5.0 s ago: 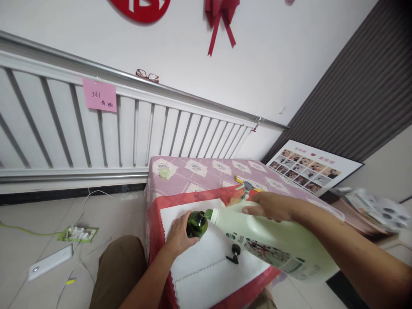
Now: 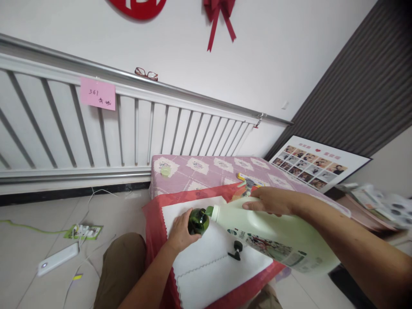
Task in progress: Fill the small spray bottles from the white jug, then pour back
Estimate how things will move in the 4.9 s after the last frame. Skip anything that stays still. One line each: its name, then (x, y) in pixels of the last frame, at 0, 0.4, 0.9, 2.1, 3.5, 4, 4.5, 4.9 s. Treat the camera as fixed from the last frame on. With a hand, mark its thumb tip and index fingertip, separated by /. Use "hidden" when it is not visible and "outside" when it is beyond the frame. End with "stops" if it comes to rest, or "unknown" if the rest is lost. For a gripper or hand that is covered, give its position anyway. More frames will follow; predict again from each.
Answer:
white detergent jug with green spout: (277, 234) (277, 234) (277, 234) (276, 234) (275, 237) (225, 171) (202, 184) (202, 185)
right hand: (243, 207)/(255, 210) (242, 208)/(255, 210) (242, 208)/(255, 209) (242, 206)/(255, 209) (258, 202)/(261, 209) (237, 166)/(237, 168) (208, 190)/(210, 189) (243, 230)/(240, 228)

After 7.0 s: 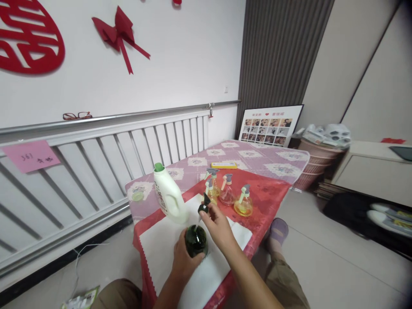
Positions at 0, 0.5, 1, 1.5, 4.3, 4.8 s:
black pump head with tube: (204, 205) (195, 223) (194, 224) (193, 224) hidden (197, 233)
right hand: (201, 212)/(201, 208) (195, 231)/(194, 224) (193, 232)/(194, 225) (190, 228)/(190, 223) unknown

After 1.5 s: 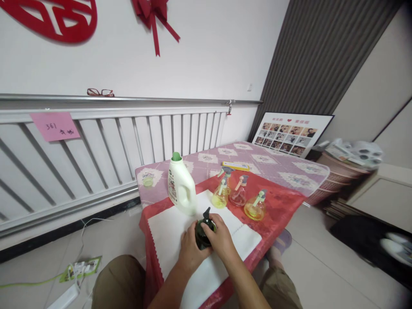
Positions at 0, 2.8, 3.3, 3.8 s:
dark green round bottle: (203, 235) hidden (207, 231) (216, 235)
black pump head with tube: (207, 219) hidden (210, 225) (220, 225)

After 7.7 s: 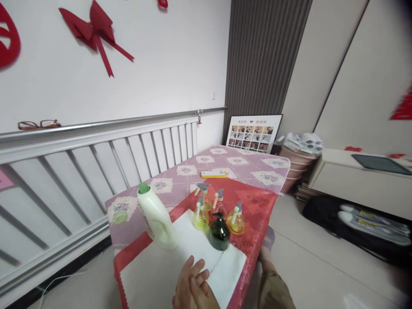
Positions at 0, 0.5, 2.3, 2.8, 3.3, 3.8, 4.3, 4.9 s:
white detergent jug with green spout: (156, 217) (156, 217) (153, 212) (150, 212) (167, 217) (174, 223) stops
dark green round bottle: (219, 234) (219, 234) (219, 234) (219, 234) (219, 234) (218, 235) (217, 240) (178, 291)
black pump head with tube: (220, 219) (220, 219) (220, 219) (220, 219) (220, 219) (219, 219) (218, 228) (175, 280)

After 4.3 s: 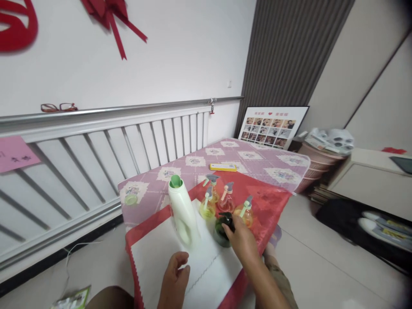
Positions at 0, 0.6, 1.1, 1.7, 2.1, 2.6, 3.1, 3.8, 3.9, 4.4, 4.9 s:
dark green round bottle: (223, 231) (184, 271) (174, 270) (174, 270) (174, 271) (173, 272) (170, 275) (172, 274) (172, 274) (174, 272) (168, 252)
black pump head with tube: (227, 220) (182, 261) (167, 263) (167, 264) (170, 261) (171, 259) (173, 257) (227, 223) (222, 224) (213, 230) (210, 235)
left hand: (189, 265)/(186, 256) (188, 283)/(175, 253) (174, 282)/(164, 255) (173, 279)/(164, 255) (174, 280)/(165, 256) (174, 282)/(164, 256) (175, 281)/(163, 257) (174, 285)/(161, 258) (174, 285)/(161, 258) (174, 285)/(162, 257) (169, 262)/(156, 240)
right hand: (226, 224)/(227, 216) (183, 266)/(178, 255) (169, 263)/(170, 248) (172, 267)/(171, 248) (171, 264)/(175, 241) (171, 267)/(180, 237) (172, 271)/(179, 237) (226, 229)/(224, 216) (222, 230)/(218, 220) (217, 235)/(213, 227) (187, 224)/(189, 216)

